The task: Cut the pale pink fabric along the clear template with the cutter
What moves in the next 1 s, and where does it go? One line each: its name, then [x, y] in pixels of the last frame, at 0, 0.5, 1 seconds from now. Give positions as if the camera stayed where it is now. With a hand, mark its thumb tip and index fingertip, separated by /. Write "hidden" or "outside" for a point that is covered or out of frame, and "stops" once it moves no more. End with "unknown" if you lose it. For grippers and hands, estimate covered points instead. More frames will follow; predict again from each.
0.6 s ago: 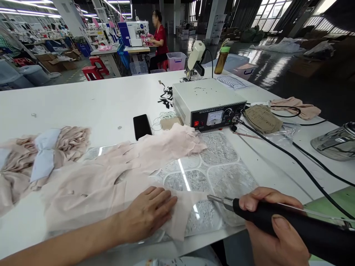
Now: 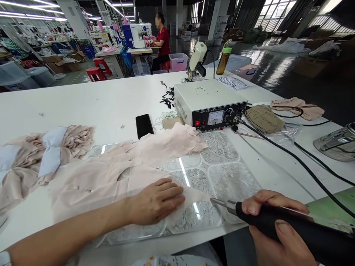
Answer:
sheer pale pink fabric piece: [125, 194] [129, 192] [134, 189]
left hand: [176, 206]/[184, 200] [186, 208]/[194, 205] [188, 206]/[195, 201]
right hand: [276, 219]/[274, 209] [283, 223]/[279, 214] [293, 221]/[283, 209]

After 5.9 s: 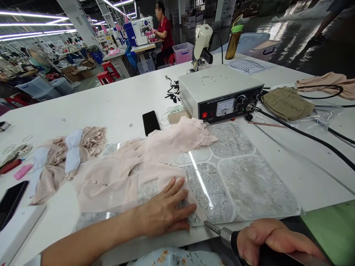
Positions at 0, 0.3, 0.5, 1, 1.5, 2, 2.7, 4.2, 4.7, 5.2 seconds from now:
black handheld ultrasonic cutter: hidden [281, 251] [272, 241] [266, 234] [263, 230] [261, 223] [254, 214] [252, 201] stops

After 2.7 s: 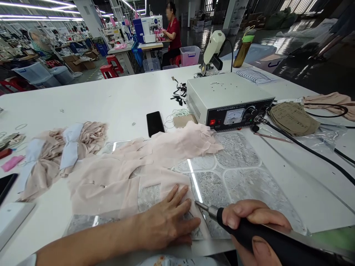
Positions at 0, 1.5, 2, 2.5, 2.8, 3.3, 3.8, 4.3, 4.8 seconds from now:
black handheld ultrasonic cutter: [277, 241] [272, 224] [271, 222] [270, 221] [270, 219] [272, 218] [269, 215] stops
right hand: [254, 227]/[253, 226] [234, 201]/[236, 196] [232, 200]/[234, 194] [232, 197]/[233, 192] [232, 195]/[234, 190] [239, 204]/[238, 196] [241, 199]/[239, 192] stops

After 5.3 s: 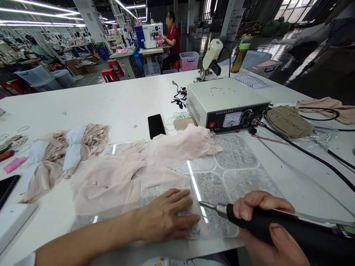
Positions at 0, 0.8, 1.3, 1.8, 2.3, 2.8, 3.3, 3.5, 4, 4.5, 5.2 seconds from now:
black handheld ultrasonic cutter: [288, 231] [298, 244] [282, 232] [300, 247] [320, 245] [336, 253] outside outside outside [340, 263] [340, 262]
sheer pale pink fabric piece: [136, 194] [138, 190] [138, 191] [138, 208] [143, 203] [142, 195] [150, 200] stops
left hand: [192, 236]/[198, 218] [178, 208]/[192, 205] [180, 210]/[191, 207] [178, 192]/[190, 192] [185, 179]/[172, 186] [195, 196]/[198, 190] [207, 201]/[206, 203] [206, 198]/[205, 203] [203, 194]/[202, 198] [204, 193]/[203, 198] [205, 207]/[212, 207]
right hand: [271, 218]/[264, 211] [261, 219]/[258, 210] [247, 210]/[248, 204] [271, 229]/[262, 222] [284, 220]/[285, 212] [307, 230]/[306, 219] [321, 250]/[306, 230] [317, 249]/[307, 230] [315, 247]/[301, 224] [306, 238]/[296, 221] [304, 234]/[294, 218]

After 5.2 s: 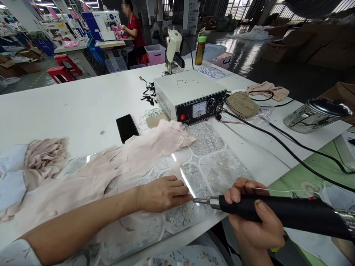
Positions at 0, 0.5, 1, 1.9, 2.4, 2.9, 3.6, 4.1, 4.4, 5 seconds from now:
black handheld ultrasonic cutter: [279, 212] [277, 215] [278, 216] [274, 215] [274, 218] [268, 217] [267, 219] [266, 220] [281, 227] [286, 230]
sheer pale pink fabric piece: [126, 216] [126, 216] [125, 218] [124, 218] [124, 220] [124, 220] [124, 220] [124, 220] [123, 217] [121, 211]
left hand: [185, 200]/[191, 198] [184, 201]/[187, 199] [184, 201]/[187, 200] [184, 202]/[187, 200] [184, 202]/[186, 200] [185, 202]/[186, 201] [184, 202]/[186, 200] [185, 202]/[186, 201] [182, 201]/[188, 199] [178, 199]/[186, 195]
right hand: [257, 199]/[249, 188] [259, 204]/[249, 191] [261, 207]/[252, 193] [254, 206]/[249, 199] [263, 210]/[257, 201] [252, 208]/[246, 201] [252, 209]/[245, 205] [247, 209]/[241, 207] [252, 212]/[247, 205] [253, 212]/[247, 206]

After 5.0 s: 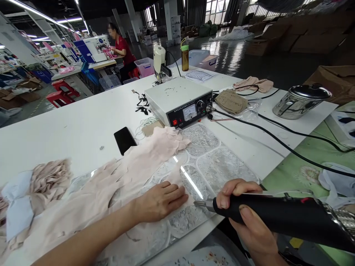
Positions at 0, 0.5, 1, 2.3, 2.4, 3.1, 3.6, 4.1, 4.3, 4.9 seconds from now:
black handheld ultrasonic cutter: [273, 214] [256, 206] [251, 202] [262, 220] [268, 223] [277, 225] [263, 219] [243, 206] [241, 205] [251, 224]
sheer pale pink fabric piece: [125, 222] [122, 217] [120, 214] [119, 220] [120, 222] [121, 211] [118, 212] [118, 211] [118, 211] [119, 217]
left hand: [179, 202]/[188, 197] [179, 203]/[188, 197] [179, 204]/[187, 197] [184, 218]/[191, 209] [184, 222]/[192, 212] [177, 206]/[185, 202] [177, 207]/[184, 202] [177, 209]/[184, 202] [176, 209]/[183, 203] [178, 218]/[186, 212]
right hand: [244, 203]/[238, 198] [238, 197]/[235, 194] [229, 194]/[227, 193] [237, 210]/[233, 208] [240, 215]/[236, 212] [240, 214]/[234, 206] [237, 212]/[234, 208] [220, 197]/[219, 194] [218, 197]/[216, 192] [231, 224]/[226, 221]

